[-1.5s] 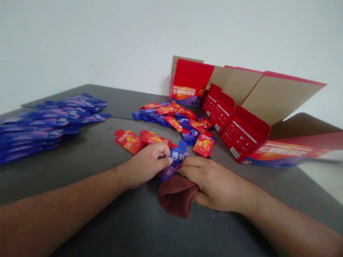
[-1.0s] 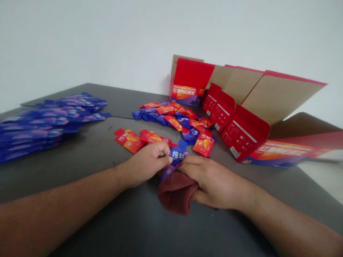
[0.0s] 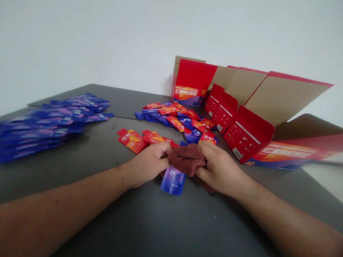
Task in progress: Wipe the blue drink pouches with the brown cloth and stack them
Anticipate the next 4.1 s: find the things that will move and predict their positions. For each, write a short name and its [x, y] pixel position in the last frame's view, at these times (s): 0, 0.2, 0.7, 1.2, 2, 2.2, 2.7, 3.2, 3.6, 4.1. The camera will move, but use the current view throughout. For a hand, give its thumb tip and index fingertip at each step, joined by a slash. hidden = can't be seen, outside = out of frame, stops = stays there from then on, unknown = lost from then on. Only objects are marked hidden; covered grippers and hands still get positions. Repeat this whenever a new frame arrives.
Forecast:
brown cloth: [187, 159] [180, 194] [182, 179] [186, 163] [180, 189] [187, 159] [183, 169] [180, 186] [185, 166] [189, 157]
blue drink pouch: [174, 178] [175, 164] [178, 156] [174, 180] [176, 162] [174, 178] [171, 183] [178, 160] [171, 182] [173, 178]
right hand: [197, 165]/[196, 163] [193, 186]/[188, 184] [193, 178]/[190, 176] [196, 168]/[195, 166] [193, 182]/[188, 180] [197, 165]/[196, 163] [196, 171]/[193, 169] [193, 180]/[188, 178] [195, 171]/[194, 169] [196, 163]/[196, 162]

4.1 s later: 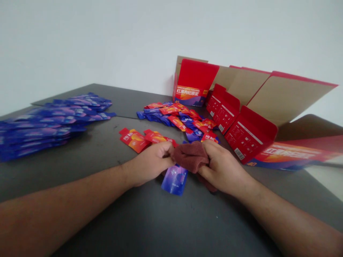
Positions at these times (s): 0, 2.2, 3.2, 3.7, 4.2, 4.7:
brown cloth: [191, 157] hidden [208, 144] [190, 161] [184, 177] [182, 188]
blue drink pouch: [175, 177] [161, 176] [181, 167] [176, 176] [182, 153] [179, 159]
left hand: [181, 161]/[176, 160] [184, 157]/[182, 173] [176, 155]/[172, 160] stops

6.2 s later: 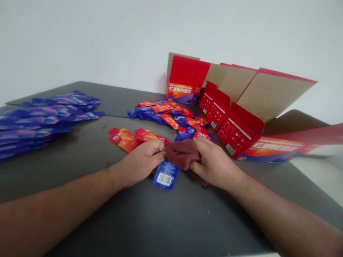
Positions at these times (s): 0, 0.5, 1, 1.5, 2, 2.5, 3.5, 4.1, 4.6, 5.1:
brown cloth: [183, 154] [185, 151] [179, 162] [175, 181] [176, 176] [182, 155] [179, 161] [177, 169] [174, 182] [179, 165]
blue drink pouch: [167, 172] [168, 170] [164, 176] [171, 155] [173, 152] [166, 173] [163, 176] [161, 179] [171, 155] [163, 178]
right hand: [191, 160]/[190, 157] [193, 157]/[191, 155] [191, 166]/[186, 162] [189, 176]/[180, 171] [189, 173]/[183, 169] [191, 161]/[189, 157] [190, 165]/[188, 162] [189, 171]/[184, 166] [188, 178]/[179, 172] [189, 168]/[187, 165]

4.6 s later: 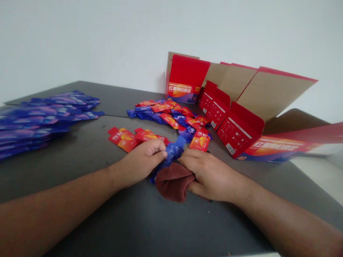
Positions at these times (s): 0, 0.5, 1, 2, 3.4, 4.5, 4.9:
brown cloth: [174, 182] [179, 164] [185, 150] [175, 177] [181, 157] [176, 171] [178, 168]
blue drink pouch: [171, 155] [162, 177] [167, 170] [172, 153] [165, 174] [173, 149] [160, 178]
right hand: [188, 177]/[179, 172] [189, 167]/[187, 164] [192, 156]/[191, 153] [189, 175]/[182, 170] [191, 163]/[189, 160] [189, 172]/[182, 166] [188, 170]/[184, 166]

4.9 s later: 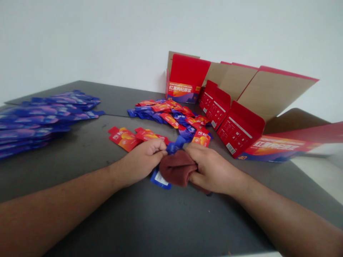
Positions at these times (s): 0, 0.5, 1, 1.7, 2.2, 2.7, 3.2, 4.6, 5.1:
brown cloth: [178, 168] [183, 154] [184, 153] [185, 151] [181, 157] [176, 172] [175, 180] [175, 176] [176, 175]
blue drink pouch: [161, 178] [166, 172] [166, 171] [167, 170] [165, 173] [174, 150] [171, 155] [172, 153] [173, 151]
right hand: [188, 169]/[185, 166] [191, 158]/[190, 155] [191, 159]/[190, 156] [192, 158]/[191, 154] [191, 162]/[189, 159] [189, 172]/[183, 168] [187, 177]/[179, 171] [188, 174]/[181, 170] [187, 174]/[182, 170]

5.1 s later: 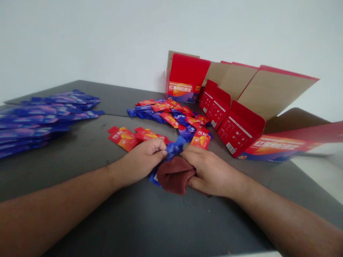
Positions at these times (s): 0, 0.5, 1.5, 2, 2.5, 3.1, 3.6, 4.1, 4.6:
brown cloth: [176, 175] [181, 155] [180, 155] [185, 152] [191, 148] [189, 149] [188, 150] [196, 140] [213, 128]
blue drink pouch: [173, 151] [165, 172] [164, 172] [159, 148] [50, 116] hidden hidden hidden hidden
left hand: [168, 152]/[164, 158] [170, 152]/[166, 157] [170, 152]/[166, 158] [154, 137]/[150, 142] [37, 104]/[40, 108] outside [3, 132]/[13, 135] [71, 134]/[81, 129] [146, 130]/[150, 128]
right hand: [186, 173]/[182, 170] [189, 161]/[188, 158] [188, 161]/[186, 158] unknown

